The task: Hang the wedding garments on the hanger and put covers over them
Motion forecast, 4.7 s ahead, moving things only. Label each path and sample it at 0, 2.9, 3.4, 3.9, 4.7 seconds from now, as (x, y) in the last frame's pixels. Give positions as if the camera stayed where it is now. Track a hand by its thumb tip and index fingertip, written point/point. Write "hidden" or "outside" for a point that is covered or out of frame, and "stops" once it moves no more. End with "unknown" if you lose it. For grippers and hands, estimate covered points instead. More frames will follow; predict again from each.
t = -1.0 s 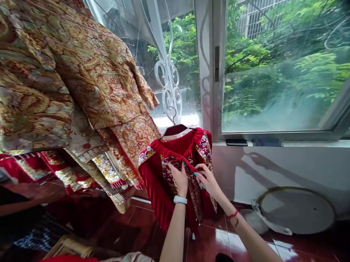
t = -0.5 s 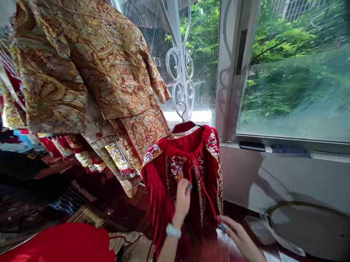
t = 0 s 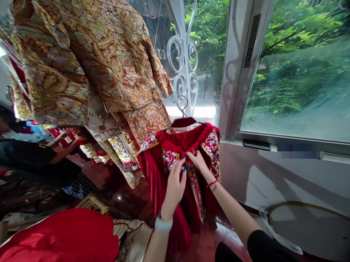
red embroidered pleated skirt: (183, 178) (199, 194) (156, 261) hidden outside
dark red clothes hanger: (184, 122) (194, 120) (186, 123) stops
left hand: (185, 174)/(187, 161) (162, 160)/(165, 163) outside unknown
right hand: (187, 153)/(191, 155) (209, 161)/(208, 164) unknown

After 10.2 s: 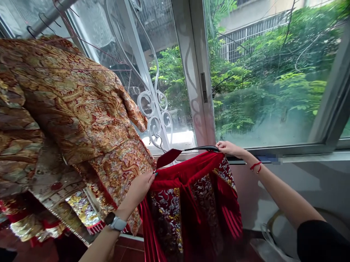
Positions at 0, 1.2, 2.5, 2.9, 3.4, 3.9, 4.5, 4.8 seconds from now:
red embroidered pleated skirt: (191, 207) (194, 197) (183, 202) (185, 213) (174, 224) (170, 218) (181, 220) (180, 224)
left hand: (155, 174)/(155, 180) (159, 165)/(160, 167) (159, 165)/(160, 160) (158, 166)/(159, 162) (142, 184)/(142, 176) stops
right hand: (215, 150)/(223, 153) (204, 140)/(205, 139) (199, 139)/(204, 145) (192, 154)/(195, 159) (195, 170)/(194, 157) (192, 174)/(194, 169) (191, 150)/(194, 153) (196, 159)/(197, 161)

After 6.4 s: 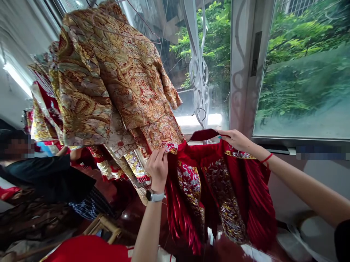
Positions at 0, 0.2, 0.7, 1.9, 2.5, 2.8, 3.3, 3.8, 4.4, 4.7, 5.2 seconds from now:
red embroidered pleated skirt: (213, 193) (217, 195) (212, 192) (212, 185) (213, 181) (215, 177) (215, 177) (210, 178) (209, 180) (211, 178) (215, 179)
left hand: (165, 155)/(167, 150) (171, 167)/(171, 161) (177, 152)/(177, 144) (190, 144)/(187, 133) (222, 129)/(222, 134) (223, 129)/(222, 133) (223, 128)/(224, 132) (221, 130)/(222, 134) (221, 131)/(223, 134) (225, 130)/(225, 133) (212, 164)/(211, 160)
right hand: (220, 135)/(213, 130) (219, 136)/(212, 130) (218, 136)/(212, 131) (215, 135)/(212, 133) (227, 132)/(221, 130) (238, 140)/(236, 132) (243, 131)/(236, 133) (244, 144)/(235, 140) (235, 137)/(228, 139) (226, 123)/(229, 133) (230, 126)/(234, 136)

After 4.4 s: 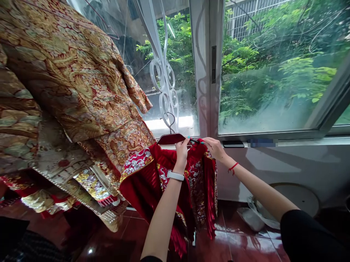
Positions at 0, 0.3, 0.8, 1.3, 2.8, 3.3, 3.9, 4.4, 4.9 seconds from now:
red embroidered pleated skirt: (183, 189) (185, 188) (189, 187) (187, 191) (191, 203) (193, 193) (191, 189) (179, 192) (184, 193)
left hand: (191, 137)/(193, 139) (194, 136)/(194, 139) (186, 171)/(184, 167) (183, 186)/(183, 187) (195, 188)/(195, 189) (192, 180)/(189, 192) (197, 176)/(195, 186) (195, 186)/(195, 198) (191, 191)/(189, 203)
right hand: (203, 141)/(198, 143) (195, 129)/(198, 137) (199, 131)/(203, 140) (199, 132)/(202, 141) (190, 161)/(195, 171) (212, 157)/(210, 145) (201, 131)/(209, 136) (206, 147)/(200, 141) (212, 140)/(210, 143)

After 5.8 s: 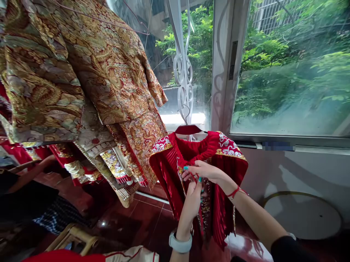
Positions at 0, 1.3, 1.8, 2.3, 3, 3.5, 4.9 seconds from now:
red embroidered pleated skirt: (200, 186) (190, 175) (193, 181) stops
right hand: (182, 168)/(187, 176) (181, 153)/(183, 154) (180, 155)/(186, 159) (197, 172)/(190, 169) (187, 172)/(182, 170) (194, 165)/(193, 173) (203, 158)/(200, 162)

